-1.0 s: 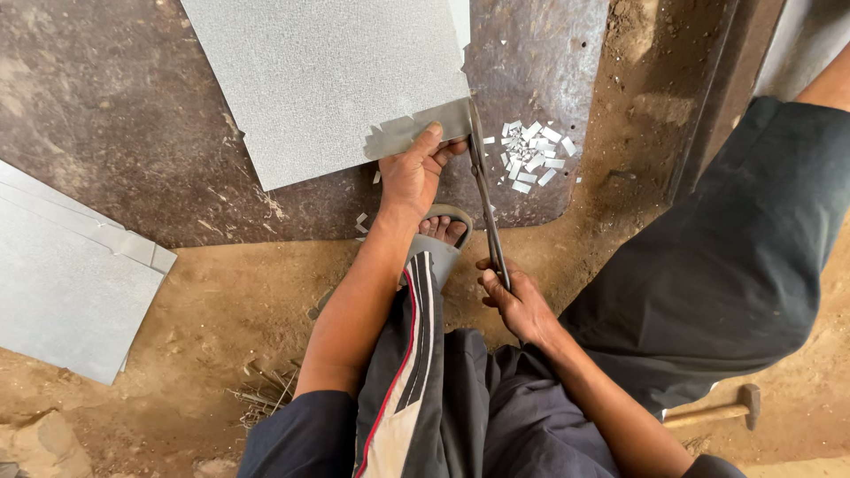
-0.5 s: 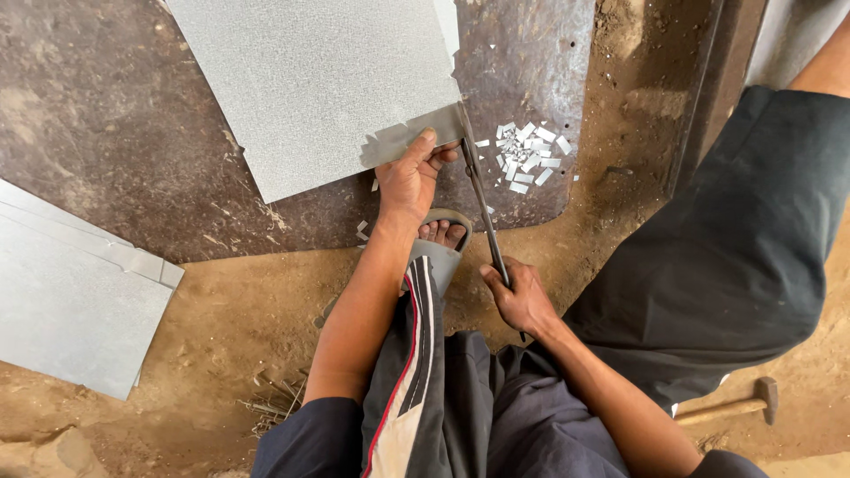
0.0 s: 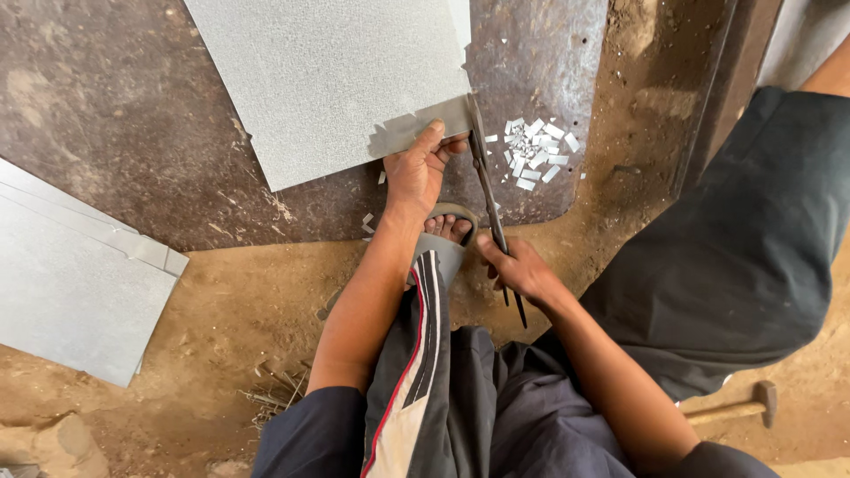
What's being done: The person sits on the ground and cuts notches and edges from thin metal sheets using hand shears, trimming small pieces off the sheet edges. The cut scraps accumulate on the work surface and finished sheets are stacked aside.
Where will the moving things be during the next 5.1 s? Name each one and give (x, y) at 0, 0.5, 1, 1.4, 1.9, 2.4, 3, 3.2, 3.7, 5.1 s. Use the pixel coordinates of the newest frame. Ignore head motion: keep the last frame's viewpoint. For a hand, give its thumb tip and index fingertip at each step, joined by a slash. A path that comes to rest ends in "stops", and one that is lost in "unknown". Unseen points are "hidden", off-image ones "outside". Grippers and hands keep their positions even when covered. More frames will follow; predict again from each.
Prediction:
large notched metal sheet: (336, 73) (282, 108) (295, 137) (297, 142) (298, 141) (295, 137) (336, 73) (329, 63) (344, 81) (334, 50)
long steel hand shears: (491, 206) (511, 183) (467, 159) (461, 157) (457, 155) (449, 166) (596, 182) (600, 176) (601, 160) (601, 160)
small dark gray notched metal template: (418, 127) (321, 152) (324, 158) (324, 158) (324, 160) (326, 160) (402, 106) (402, 107) (401, 112) (408, 199)
left hand: (439, 119)/(440, 110) (325, 165)/(331, 160) (319, 173)/(328, 172) (319, 173)/(327, 176) (323, 174)/(326, 186) (322, 176)/(326, 184) (409, 122)/(420, 126) (410, 121)/(422, 126) (407, 127)/(419, 130) (344, 113)/(313, 88)
right hand: (477, 247)/(485, 263) (541, 217)/(540, 210) (496, 162)/(514, 153) (490, 155)/(510, 140) (483, 156)/(525, 147) (484, 169)/(531, 155) (579, 212)/(584, 231) (586, 179)/(600, 167) (485, 106)/(484, 109) (422, 120)/(415, 112)

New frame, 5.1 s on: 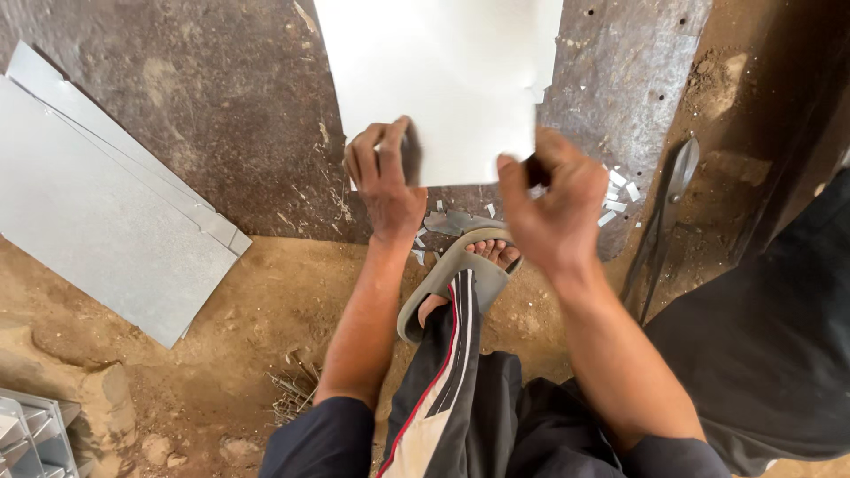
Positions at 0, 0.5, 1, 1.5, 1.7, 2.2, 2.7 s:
large notched metal sheet: (432, 82) (235, 98) (295, 117) (401, 90) (422, 79) (425, 83) (429, 106)
left hand: (423, 136)/(403, 111) (278, 163)/(283, 153) (322, 232)/(333, 219) (327, 188)/(323, 184) (346, 168)/(342, 167) (375, 184)/(340, 145) (383, 184)/(332, 136)
right hand: (504, 156)/(498, 148) (428, 232)/(437, 227) (409, 183)/(419, 200) (512, 136)/(512, 155) (519, 140)/(520, 158) (519, 172)/(543, 118) (512, 167)/(533, 115)

